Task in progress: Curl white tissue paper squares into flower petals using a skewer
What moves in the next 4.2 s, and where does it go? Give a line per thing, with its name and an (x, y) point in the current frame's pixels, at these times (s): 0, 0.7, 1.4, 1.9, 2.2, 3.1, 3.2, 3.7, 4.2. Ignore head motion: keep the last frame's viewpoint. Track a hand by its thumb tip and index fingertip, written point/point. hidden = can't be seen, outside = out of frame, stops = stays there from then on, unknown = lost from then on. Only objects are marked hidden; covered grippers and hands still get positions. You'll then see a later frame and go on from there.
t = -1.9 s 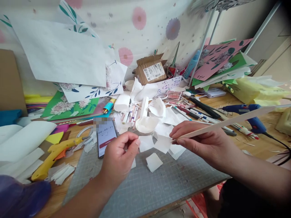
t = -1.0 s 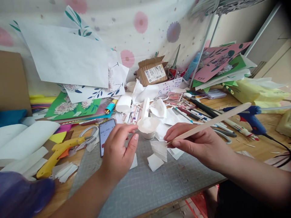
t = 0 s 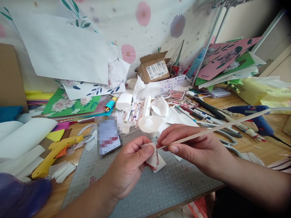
flat wooden craft stick: (214, 129) (216, 132) (219, 130) (215, 135) (215, 139) (220, 119) (226, 108) (182, 112) (209, 124)
white tissue square: (151, 154) (152, 155) (154, 155) (157, 155) (156, 156) (151, 142) (145, 137) (149, 140) (157, 147)
white tissue square: hidden hidden hidden hidden hidden (167, 137) (166, 126) (151, 123) (149, 126)
left hand: (154, 144)/(153, 155) (155, 146)/(153, 156) (147, 142)/(144, 148) (156, 154)/(155, 157) (157, 154)/(155, 157) (143, 140)/(141, 145) (138, 136)/(136, 140) (143, 140)/(142, 145) (151, 144)/(151, 150)
right hand: (168, 151)/(162, 149) (167, 152)/(163, 151) (167, 149)/(163, 151) (165, 152)/(160, 153) (165, 153)/(158, 157) (179, 133)/(175, 135) (180, 121)/(177, 124) (158, 123)/(156, 124) (167, 142)/(159, 147)

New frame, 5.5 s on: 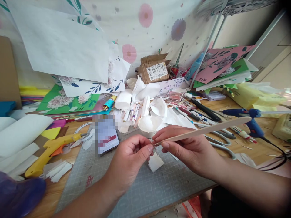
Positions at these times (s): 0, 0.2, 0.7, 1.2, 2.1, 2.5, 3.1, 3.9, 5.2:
flat wooden craft stick: (203, 131) (207, 137) (202, 118) (209, 103) (184, 107) (202, 109) (221, 110) (195, 133) (205, 130)
white tissue square: (152, 147) (152, 147) (153, 144) (149, 136) (149, 122) (153, 124) (151, 123) hidden hidden
white tissue square: hidden hidden hidden (160, 120) (165, 125) (173, 127) hidden hidden hidden
white tissue square: hidden hidden hidden hidden hidden hidden hidden (160, 158) (154, 147)
left hand: (153, 144)/(151, 150) (153, 144)/(151, 152) (150, 148)/(148, 152) (141, 139)/(140, 144) (137, 128)/(142, 134) (143, 129)/(152, 130) (148, 145)/(155, 146) (163, 166)/(160, 154) (162, 145)/(158, 151)
right hand: (163, 144)/(157, 147) (162, 147)/(154, 149) (169, 130)/(164, 132) (179, 112)/(175, 115) (166, 113)/(159, 117) (181, 115)/(171, 120) (192, 122)/(184, 130) (182, 144)/(176, 143) (184, 146)/(182, 145)

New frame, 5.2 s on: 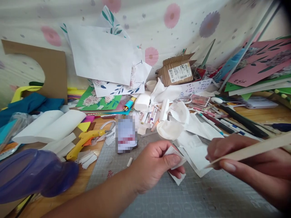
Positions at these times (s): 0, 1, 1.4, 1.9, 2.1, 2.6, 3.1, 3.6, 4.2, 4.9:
flat wooden craft stick: (250, 151) (267, 153) (274, 156) (274, 159) (277, 161) (283, 161) (276, 179) (252, 148) (254, 151) (280, 166)
white tissue square: (176, 157) (179, 163) (180, 165) (181, 166) (181, 167) (185, 163) (185, 165) (184, 164) (180, 167) (177, 165)
left hand: (185, 157)/(179, 163) (187, 162)/(183, 171) (189, 165)/(184, 172) (190, 167)/(185, 174) (191, 169)/(186, 175) (183, 161)/(170, 161) (188, 170)/(183, 174) (179, 162)/(176, 162) (187, 165)/(182, 165) (188, 168)/(185, 173)
right hand: (215, 165)/(212, 163) (205, 166)/(203, 165) (207, 170)/(208, 172) (205, 171)/(203, 170) (207, 173)/(205, 172) (207, 170)/(204, 173) (204, 174)/(198, 178) (204, 163)/(204, 167) (205, 167)/(207, 171) (208, 175)/(209, 180)

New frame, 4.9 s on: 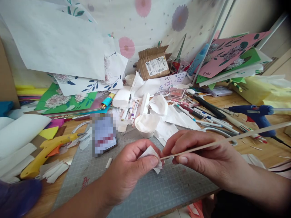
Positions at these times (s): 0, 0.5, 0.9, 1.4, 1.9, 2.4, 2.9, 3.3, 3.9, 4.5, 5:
flat wooden craft stick: (225, 140) (223, 142) (224, 142) (227, 145) (232, 140) (230, 157) (235, 109) (193, 112) (197, 118) (192, 105) (231, 143)
white tissue square: (151, 157) (152, 158) (152, 158) (155, 159) (158, 151) (159, 157) (147, 150) (150, 145) (150, 143) (149, 149) (148, 155)
white tissue square: hidden hidden hidden hidden hidden hidden (166, 127) (146, 123) (143, 123) hidden hidden
left hand: (161, 158)/(159, 164) (160, 158)/(159, 164) (160, 158)/(159, 163) (161, 156)/(158, 158) (152, 151)/(150, 144) (154, 156)/(157, 162) (145, 144)/(142, 151) (145, 139)/(143, 148) (147, 138)/(145, 153) (148, 152)/(139, 165) (155, 150)/(150, 141)
right hand: (176, 161)/(174, 166) (175, 162)/(172, 165) (175, 162)/(173, 167) (176, 160)/(173, 162) (176, 158)/(174, 161) (175, 161)/(168, 163) (184, 122)/(181, 123) (156, 122)/(154, 124) (161, 136)/(160, 138) (162, 115)/(161, 117) (173, 155)/(169, 155)

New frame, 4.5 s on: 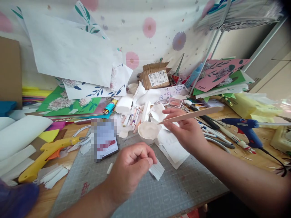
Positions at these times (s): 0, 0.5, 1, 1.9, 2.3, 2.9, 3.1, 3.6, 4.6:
flat wooden craft stick: (191, 116) (222, 148) (220, 146) (221, 147) (222, 147) (223, 151) (224, 153) (223, 162) (206, 140)
white tissue square: (154, 153) (154, 158) (153, 156) (152, 156) (153, 155) (154, 158) (156, 159) (161, 159) (154, 152)
left hand: (151, 156)/(144, 168) (159, 154)/(153, 146) (160, 158)/(156, 149) (161, 159)/(157, 156) (162, 160)/(156, 155) (165, 163)/(159, 157) (163, 164)/(158, 153) (159, 159)/(158, 166) (153, 155)/(150, 161)
right hand: (164, 123)/(164, 125) (176, 159)/(173, 158) (174, 159)/(172, 160) (177, 161)/(175, 163) (178, 160)/(176, 162) (176, 164)/(173, 166) (177, 163)/(172, 165) (174, 164)/(169, 169) (168, 150)/(163, 154)

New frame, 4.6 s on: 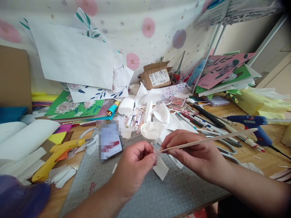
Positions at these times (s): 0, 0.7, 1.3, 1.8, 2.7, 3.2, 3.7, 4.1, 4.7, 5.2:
flat wooden craft stick: (209, 140) (180, 116) (221, 117) (216, 127) (207, 133) (206, 134) stops
white tissue square: (157, 153) (136, 128) (152, 128) (156, 130) hidden hidden hidden hidden hidden hidden
white tissue square: (161, 169) (161, 169) (161, 169) (164, 174) (167, 163) (167, 158) (168, 158) (168, 158) (169, 158) (170, 160)
left hand: (156, 155)/(154, 161) (134, 135)/(135, 140) (139, 133)/(146, 131) (160, 179)/(168, 177) (162, 158)/(159, 160) (165, 157)/(159, 165) (169, 161)/(167, 167) (170, 163)/(166, 167) (169, 162)/(166, 167) (168, 164)/(166, 168)
right hand: (170, 150)/(166, 154) (163, 123)/(162, 125) (193, 123)/(185, 128) (192, 140)/(186, 147) (188, 147)/(178, 156) (186, 146)/(177, 156) (184, 151)/(176, 157) (184, 151)/(180, 162) (184, 153)/(180, 161) (183, 149)/(181, 160)

